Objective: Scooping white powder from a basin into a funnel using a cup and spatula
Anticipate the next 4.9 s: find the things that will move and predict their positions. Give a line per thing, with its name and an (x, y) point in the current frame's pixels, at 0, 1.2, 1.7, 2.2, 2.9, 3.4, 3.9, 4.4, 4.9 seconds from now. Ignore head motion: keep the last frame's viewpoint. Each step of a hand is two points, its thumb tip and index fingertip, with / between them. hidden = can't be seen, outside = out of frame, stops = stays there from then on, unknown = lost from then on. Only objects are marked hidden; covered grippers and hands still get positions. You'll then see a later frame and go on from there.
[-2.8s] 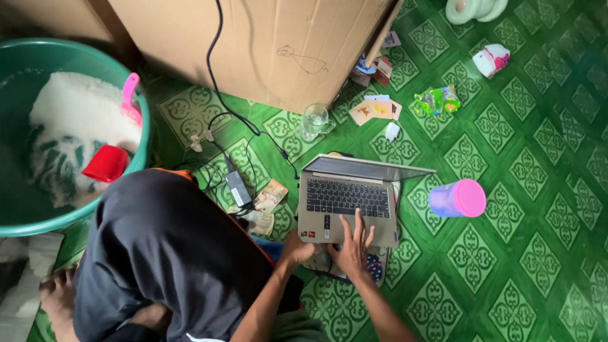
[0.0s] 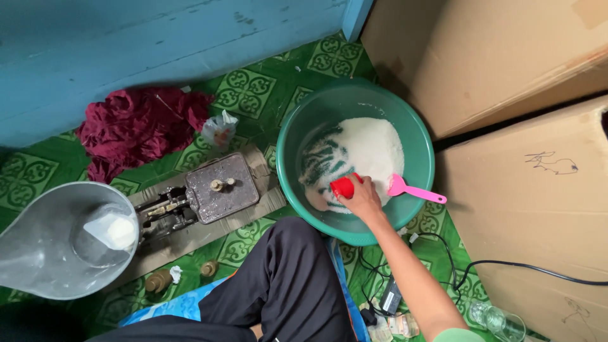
red plastic cup: (345, 186) (341, 183) (294, 178) (135, 212) (59, 232) (56, 231) (52, 233) stops
right hand: (338, 199)/(347, 180) (338, 184)/(347, 169) (294, 179)/(304, 157) (115, 226)/(123, 188) (49, 261)/(27, 226) (50, 266)/(23, 233) (48, 267)/(16, 237) (48, 269)/(12, 238) (47, 268)/(9, 241)

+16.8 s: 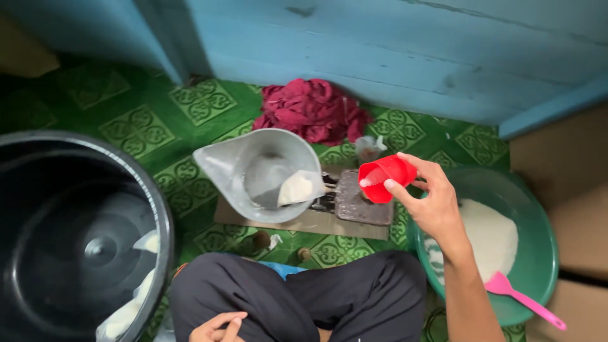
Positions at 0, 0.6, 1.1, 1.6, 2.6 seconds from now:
red plastic cup: (386, 179) (322, 165) (310, 163) stops
left hand: (238, 317)/(246, 314) (232, 319)/(243, 313) (230, 320)/(241, 315) stops
right hand: (389, 184)/(399, 154) (318, 182)/(325, 150) (304, 184)/(312, 152) (302, 184)/(310, 152) (299, 185)/(304, 155)

